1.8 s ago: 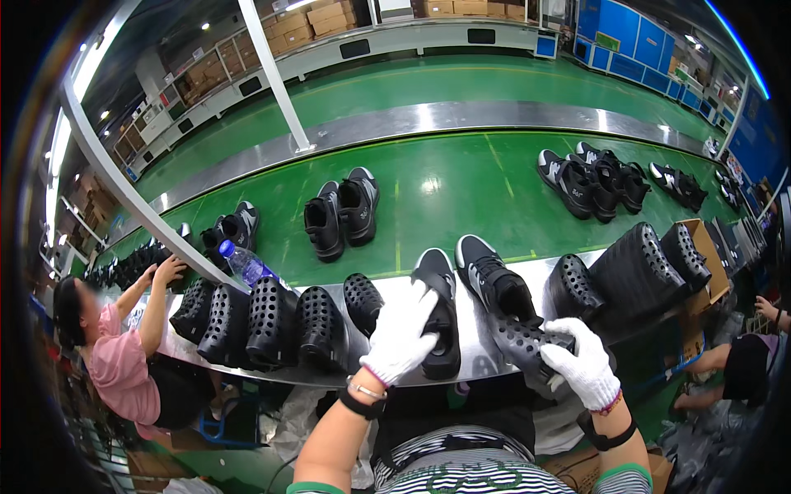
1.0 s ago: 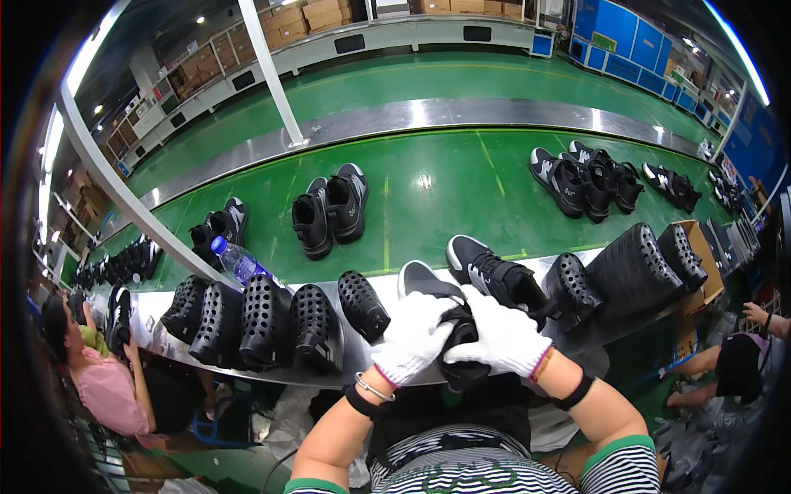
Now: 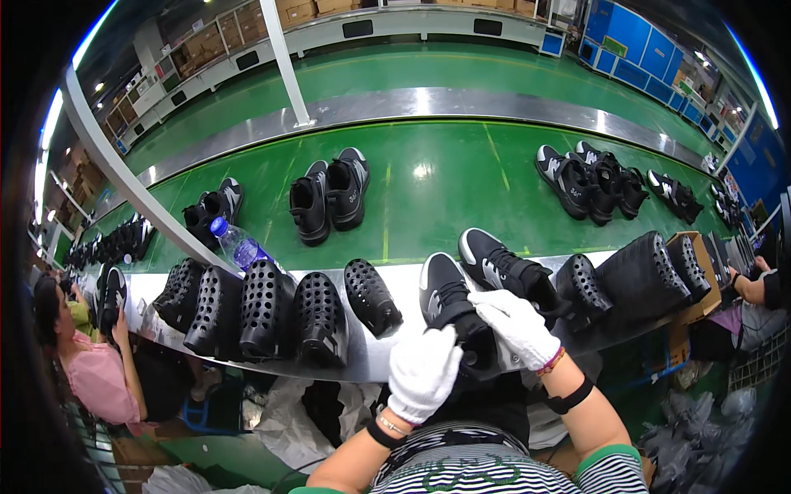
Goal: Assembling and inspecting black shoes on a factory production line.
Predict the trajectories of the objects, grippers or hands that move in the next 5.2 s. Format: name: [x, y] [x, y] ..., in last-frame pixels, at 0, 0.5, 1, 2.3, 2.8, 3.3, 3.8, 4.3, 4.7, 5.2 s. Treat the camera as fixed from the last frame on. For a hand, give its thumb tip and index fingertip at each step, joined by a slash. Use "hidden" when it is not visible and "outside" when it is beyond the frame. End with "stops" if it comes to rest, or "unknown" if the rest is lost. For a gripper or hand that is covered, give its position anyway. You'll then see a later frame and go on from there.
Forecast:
black and grey sneaker: [455, 309] [457, 317] [471, 297] [396, 195] stops
black and grey sneaker: [509, 272] [509, 272] [514, 275] [432, 186] stops
black and grey sneaker: [562, 180] [562, 180] [562, 180] [548, 174] [465, 255] [489, 277] [481, 291] stops
black and grey sneaker: [593, 188] [593, 188] [593, 188] [575, 169] [529, 240] [584, 296] [584, 296] [584, 296] [584, 296] [530, 307]
black perforated shoe insert: hidden hidden hidden hidden hidden [596, 285] [595, 284] [515, 308] [572, 303] [554, 333]
left hand: [454, 353]/[451, 322] [443, 359]/[441, 338] [480, 321]/[449, 289] [446, 357]/[444, 342] [470, 324]/[448, 291] [501, 344]/[508, 321] [488, 370]/[505, 346] [517, 310]/[499, 267] [551, 292]/[545, 265] [521, 292]/[523, 274]
right hand: [482, 310]/[473, 300] [481, 312]/[474, 302] [523, 358]/[524, 313] [560, 205]/[569, 200] [491, 306]/[501, 302] [611, 315]/[606, 297] [608, 309]/[604, 300] [554, 381]/[566, 332] [586, 336]/[597, 306] [564, 343]/[571, 320]

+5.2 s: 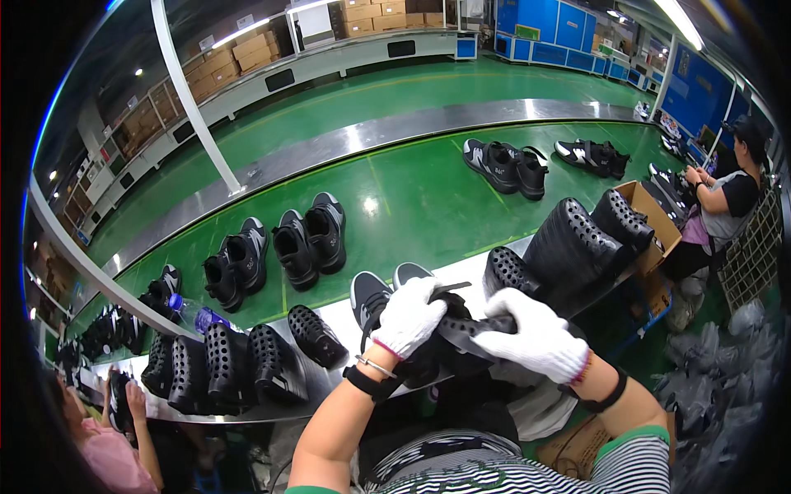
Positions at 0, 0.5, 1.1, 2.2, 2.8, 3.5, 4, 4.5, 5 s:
black and grey sneaker: [372, 306] [377, 320] [369, 318] [369, 318] [369, 318] [369, 318] [349, 287] [344, 303] [321, 377]
black and grey sneaker: [433, 315] [439, 312] [435, 313] [436, 319] [438, 327] [423, 303] [425, 284] stops
black perforated shoe insert: [470, 333] [458, 320] hidden hidden hidden hidden hidden hidden hidden
black perforated shoe insert: hidden hidden hidden hidden hidden hidden [294, 333] [308, 333] [293, 301]
left hand: [438, 301]/[438, 283] [436, 354]/[426, 331] [439, 341]/[406, 307] [446, 351]/[409, 308] [415, 345]/[416, 331] [415, 352]/[403, 327] [402, 363]/[393, 348] [411, 379]/[399, 359] [303, 405]/[281, 370]
right hand: [481, 341]/[488, 316] [470, 330]/[479, 284] [450, 350]/[452, 313] [455, 350]/[450, 329] [468, 320]/[462, 317] [456, 361]/[461, 343] [322, 336]/[312, 327] [337, 350]/[333, 333] [335, 355]/[324, 310]

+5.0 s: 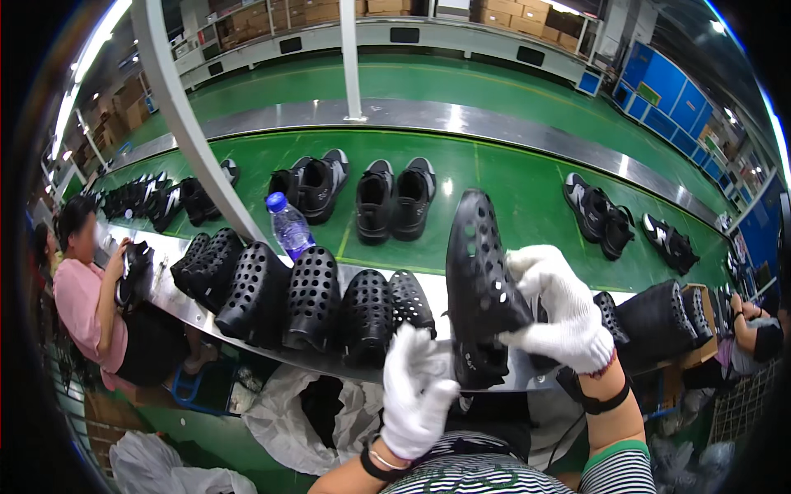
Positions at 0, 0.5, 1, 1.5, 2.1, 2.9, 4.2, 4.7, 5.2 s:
black and grey sneaker: [480, 358] [480, 358] [497, 319] [504, 328] [504, 325] [511, 326] [514, 271] [457, 202] [457, 202]
black and grey sneaker: [544, 352] [544, 352] [544, 352] [544, 352] [544, 352] [544, 352] [555, 253] [490, 198] [490, 198]
black and grey sneaker: [586, 206] [586, 206] [586, 206] [586, 206] [586, 206] [586, 206] [586, 206] [586, 206] [545, 204]
black and grey sneaker: [615, 230] [615, 230] [615, 230] [615, 230] [615, 230] [615, 230] [615, 230] [594, 215] [580, 210]
black perforated shoe insert: [482, 269] [519, 338] [571, 356] [541, 373] [506, 358] hidden hidden hidden hidden
left hand: [451, 383]/[408, 332] [493, 360]/[494, 342] [486, 339]/[490, 305] [497, 333]/[497, 316] [508, 335]/[516, 318] [488, 375]/[491, 347] [486, 347]/[473, 322] [472, 363]/[467, 346] [473, 366]/[469, 351]
right hand: [499, 339]/[524, 293] [528, 382]/[548, 334] [582, 362]/[591, 338] [555, 369]/[563, 343] [500, 352]/[518, 300] [524, 328]/[515, 318] [509, 310]/[516, 295] [581, 223]/[591, 204] [557, 229]/[557, 223]

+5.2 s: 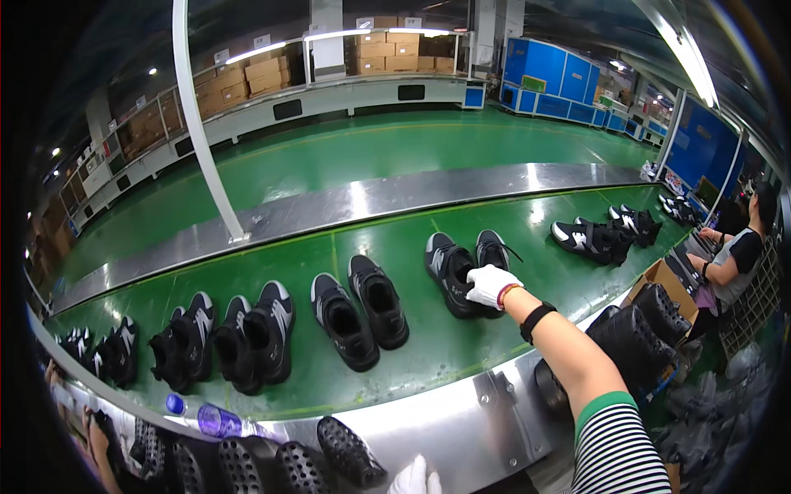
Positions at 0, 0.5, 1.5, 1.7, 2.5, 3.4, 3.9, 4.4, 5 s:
black and grey sneaker: [450, 274] [431, 434] [448, 427] stops
black and grey sneaker: [492, 262] [492, 406] [502, 416] [500, 417] [514, 420] [485, 410] [484, 417] [483, 429] [479, 429]
black perforated shoe insert: hidden [564, 381] [566, 374] [563, 374] [492, 456] [535, 458] [500, 453] hidden hidden
left hand: [434, 472]/[423, 460] [454, 459]/[424, 438] [524, 466]/[515, 453] [520, 465]/[510, 457] [493, 466]/[487, 446] [497, 416]/[487, 410] [496, 429]/[494, 417] [466, 448]/[473, 433] [462, 449]/[470, 433]
right hand: [473, 295]/[471, 285] [483, 476]/[488, 455] [590, 399]/[589, 381] [584, 395]/[576, 388] [529, 491]/[534, 454] [559, 459]/[555, 435] [500, 450]/[514, 404] [517, 426]/[516, 416] [502, 446]/[503, 436]

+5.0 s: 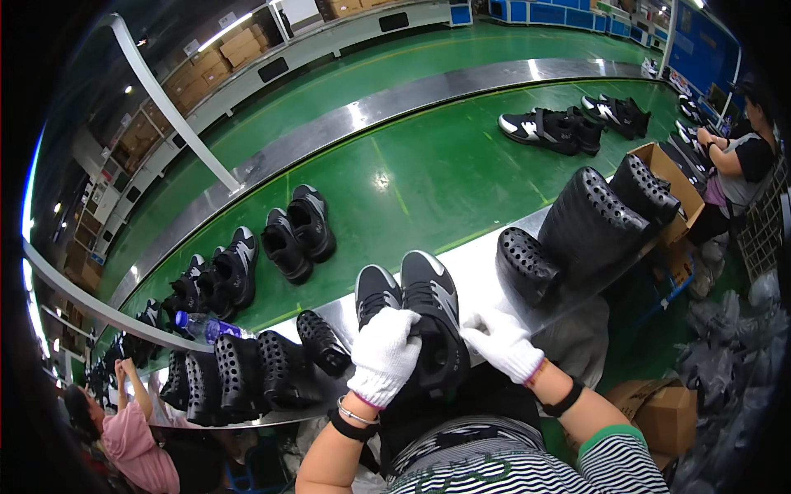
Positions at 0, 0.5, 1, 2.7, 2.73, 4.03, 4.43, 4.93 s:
black and grey sneaker: [377, 299] [353, 327] [369, 330] [378, 303] [378, 303] [378, 303] [378, 303] [407, 299]
black and grey sneaker: [435, 319] [437, 288] [439, 260] stops
black perforated shoe insert: hidden [301, 349] [312, 333] [333, 339] [339, 337] [312, 352] [343, 357] [471, 307]
small stack of black perforated shoe inserts: [324, 342] [324, 342] [324, 335] [361, 343] [363, 342] [325, 349] stops
left hand: [411, 336]/[413, 318] [391, 351]/[377, 333] [349, 352]/[332, 336] [368, 370]/[344, 353] [368, 370]/[345, 353] [340, 391]/[305, 372] [347, 367]/[347, 344] [410, 305]/[405, 306]
right hand: [459, 337]/[464, 327] [458, 333]/[471, 318] [403, 377]/[409, 370] [374, 359]/[360, 346] [379, 355]/[367, 341] [366, 390]/[350, 372] [384, 404]/[390, 346] [494, 322]/[506, 285]

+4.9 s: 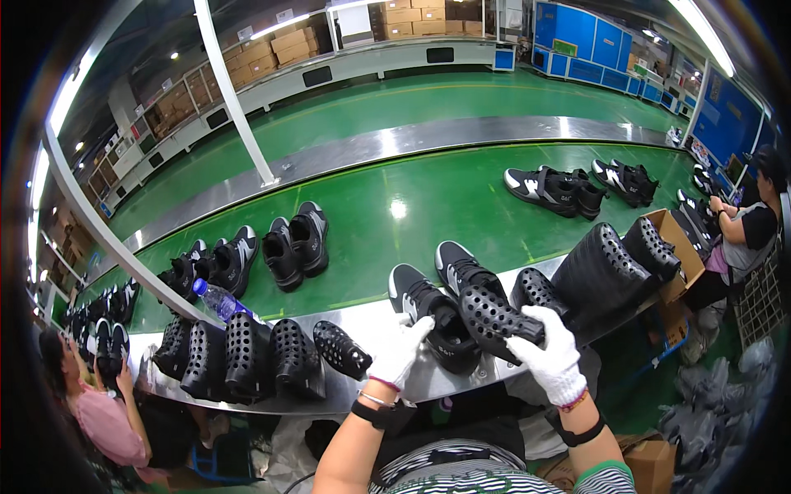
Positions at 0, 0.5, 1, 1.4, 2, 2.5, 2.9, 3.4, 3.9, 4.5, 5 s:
black and grey sneaker: [430, 315] [419, 315] [420, 317] [426, 317] [425, 328] [413, 328] [419, 326] [427, 329] [423, 331] [430, 341] [426, 341]
black perforated shoe insert: [498, 324] [474, 314] [445, 308] [468, 303] [457, 357] [443, 354] hidden hidden hidden hidden hidden
left hand: [432, 321]/[425, 322] [420, 330]/[418, 334] [397, 324]/[402, 330] [451, 349]/[427, 307] [440, 337]/[436, 323] [432, 331]/[435, 318] [438, 337]/[442, 323] [445, 352]/[448, 332] [439, 355]/[441, 331] [414, 372]/[407, 350] [416, 388]/[408, 370]
right hand: [512, 342]/[526, 312] [487, 345]/[501, 310] [451, 335]/[470, 306] [486, 327]/[491, 306] [458, 354]/[475, 330] [429, 365]/[454, 327] [436, 352]/[452, 324] [440, 341]/[447, 316] [453, 330]/[447, 320] [451, 332]/[444, 324] [473, 336]/[468, 321]

